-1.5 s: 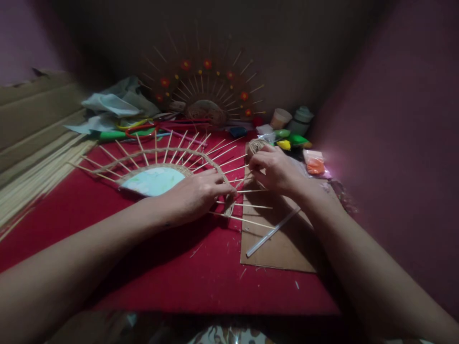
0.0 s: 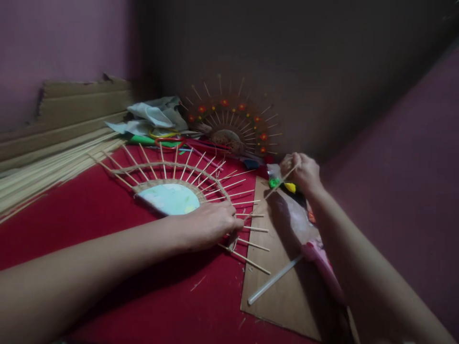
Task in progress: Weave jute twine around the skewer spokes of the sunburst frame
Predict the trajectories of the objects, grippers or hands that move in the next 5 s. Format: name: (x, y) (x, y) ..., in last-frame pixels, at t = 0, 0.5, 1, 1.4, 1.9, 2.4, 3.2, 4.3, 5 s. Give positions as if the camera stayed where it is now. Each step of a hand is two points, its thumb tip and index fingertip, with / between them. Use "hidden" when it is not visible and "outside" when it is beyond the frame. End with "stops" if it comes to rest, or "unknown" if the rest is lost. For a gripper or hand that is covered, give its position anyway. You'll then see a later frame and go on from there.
skewer sunburst frame with pale blue half-disc: (176, 187) (175, 187) (176, 189) (179, 190) (180, 190) (179, 188) (179, 191) (193, 199) (194, 196)
ball of jute twine: (287, 166) (270, 179) stops
loose strand of jute twine: (281, 182) (301, 153) (266, 213) (254, 221) (259, 226) (267, 235) (266, 232) (261, 214) (255, 216)
left hand: (231, 233)/(232, 238) (231, 232)/(232, 235) (234, 236)/(232, 242) (234, 231)/(239, 237) (231, 224)/(248, 226) (225, 219)/(241, 220) (234, 225)/(243, 223) (254, 237)/(271, 227) (247, 227)/(248, 226)
right hand: (293, 155)/(288, 162) (318, 104)/(316, 112) (332, 185)/(323, 178) (257, 222)/(252, 222) (269, 224)/(266, 228) (283, 235)/(280, 238) (280, 217)/(285, 225) (250, 217)/(245, 218) (252, 219)/(246, 219)

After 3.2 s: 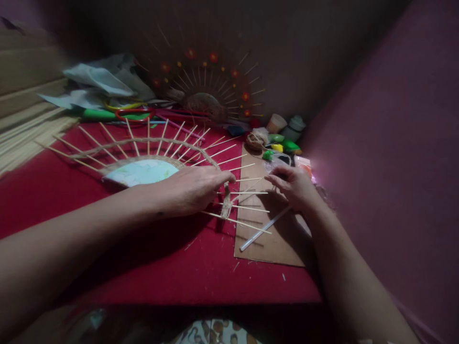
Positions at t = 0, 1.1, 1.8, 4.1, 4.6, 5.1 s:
skewer sunburst frame with pale blue half-disc: (149, 162) (154, 161) (164, 163) (168, 166) (169, 164) (167, 169)
loose strand of jute twine: (252, 192) (245, 175) (240, 179) (243, 175) (257, 163) (238, 174)
left hand: (218, 189)/(228, 187) (233, 193)/(250, 182) (229, 188)/(232, 188) (228, 186)/(245, 156) (231, 187)/(247, 154) (229, 186)/(239, 150)
right hand: (265, 176)/(271, 183) (233, 179)/(229, 182) (238, 182)/(231, 184) (255, 179)/(252, 182) (257, 169)/(251, 156) (232, 176)/(230, 179)

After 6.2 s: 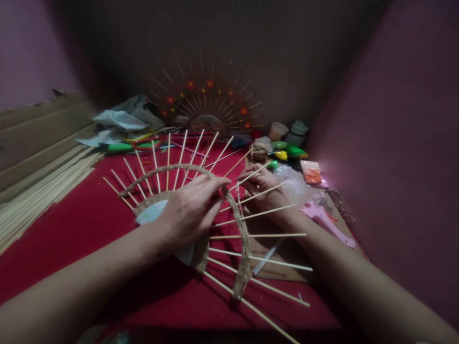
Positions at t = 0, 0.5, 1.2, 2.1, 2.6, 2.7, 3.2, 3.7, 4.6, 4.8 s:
skewer sunburst frame with pale blue half-disc: (183, 205) (184, 207) (192, 219) (202, 224) (205, 223) (204, 222) (203, 222) (199, 221) (194, 217) (179, 198)
loose strand of jute twine: (239, 191) (245, 186) (249, 170) (263, 173) (262, 166) (259, 166) (249, 167) (235, 168) (230, 139) (122, 133)
left hand: (222, 197)/(230, 184) (225, 200)/(233, 182) (244, 162)/(252, 161) (270, 167)/(270, 173) (264, 151)/(264, 158) (255, 150)/(258, 157) (241, 156)/(251, 159) (233, 154)/(239, 158) (170, 231)/(173, 235) (176, 220)/(191, 213)
right hand: (241, 182)/(237, 185) (243, 180)/(244, 170) (250, 182)/(257, 166) (257, 181)/(264, 175) (269, 177)/(262, 176) (267, 178)/(263, 176) (261, 179)/(262, 175) (241, 190)/(237, 186) (234, 180)/(231, 181) (173, 174)/(175, 175)

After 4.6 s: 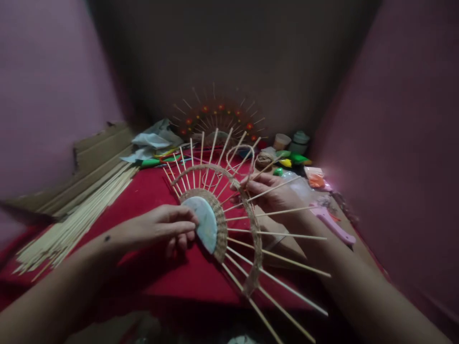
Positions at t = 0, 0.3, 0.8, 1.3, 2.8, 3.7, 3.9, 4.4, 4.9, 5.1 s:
skewer sunburst frame with pale blue half-disc: (215, 212) (206, 196) (208, 177) (220, 187) (227, 192) (232, 191) (231, 191) (227, 191) (223, 191) (222, 192)
loose strand of jute twine: (240, 153) (174, 154) (187, 195) (194, 219) (203, 149) (216, 167) stops
pink hot glue gun: (330, 222) (330, 222) (330, 222) (330, 222) (330, 222) (330, 222) (330, 222) (321, 213) (327, 213) (320, 211)
left hand: (197, 223)/(198, 229) (203, 214)/(212, 211) (208, 202)/(212, 192) unknown
right hand: (245, 182)/(242, 184) (204, 178)/(205, 179) (212, 198)/(212, 205) (223, 212)/(220, 214) (227, 214)/(217, 207) (267, 183)/(273, 182) (276, 179)/(280, 179) (329, 217)/(320, 200) (348, 226)/(333, 210) (297, 213)/(290, 198)

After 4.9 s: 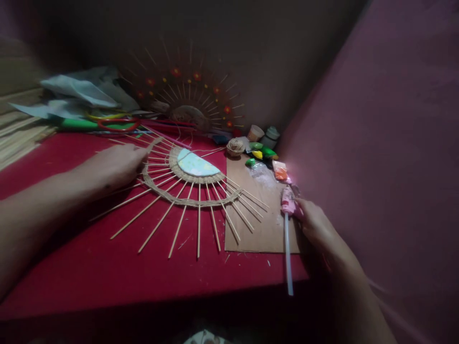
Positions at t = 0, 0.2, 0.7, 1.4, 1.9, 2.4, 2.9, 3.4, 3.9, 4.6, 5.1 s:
skewer sunburst frame with pale blue half-disc: (191, 177) (190, 177) (191, 175) (208, 183) (216, 186) (231, 193) (196, 180) (195, 179) stops
left hand: (144, 165)/(145, 166) (146, 164)/(145, 167) (147, 166)/(148, 170) (167, 189)/(167, 194) (176, 193)/(174, 198) (181, 196)/(184, 200) (151, 176)/(153, 182) (143, 158)/(138, 146) (198, 189)/(202, 191) (193, 193)/(188, 197) (190, 191)/(198, 192)
right hand: (300, 214)/(291, 200) (266, 202)/(260, 189) (230, 178)/(222, 173) (244, 182)/(237, 176) (252, 185)/(244, 177) (271, 195)/(263, 183) (231, 173)/(223, 169) (219, 172)/(224, 177) (204, 188)/(205, 190) (196, 197)/(190, 190) (202, 192)/(197, 188)

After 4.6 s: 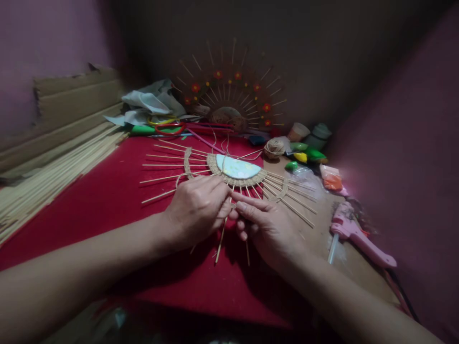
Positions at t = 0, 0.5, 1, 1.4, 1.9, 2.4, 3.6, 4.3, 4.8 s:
left hand: (232, 198)/(225, 201) (228, 195)/(237, 196) (229, 199)/(222, 205) (217, 195)/(217, 204) (229, 192)/(225, 202) (235, 205)/(233, 211) (238, 206)/(240, 205) (189, 195)/(172, 222) unknown
right hand: (235, 204)/(228, 194) (242, 198)/(236, 193) (235, 205)/(227, 198) (242, 200)/(236, 190) (249, 196)/(242, 192) (240, 210)/(233, 206) (240, 199)/(239, 210) (282, 168)/(272, 180) (289, 166)/(279, 177)

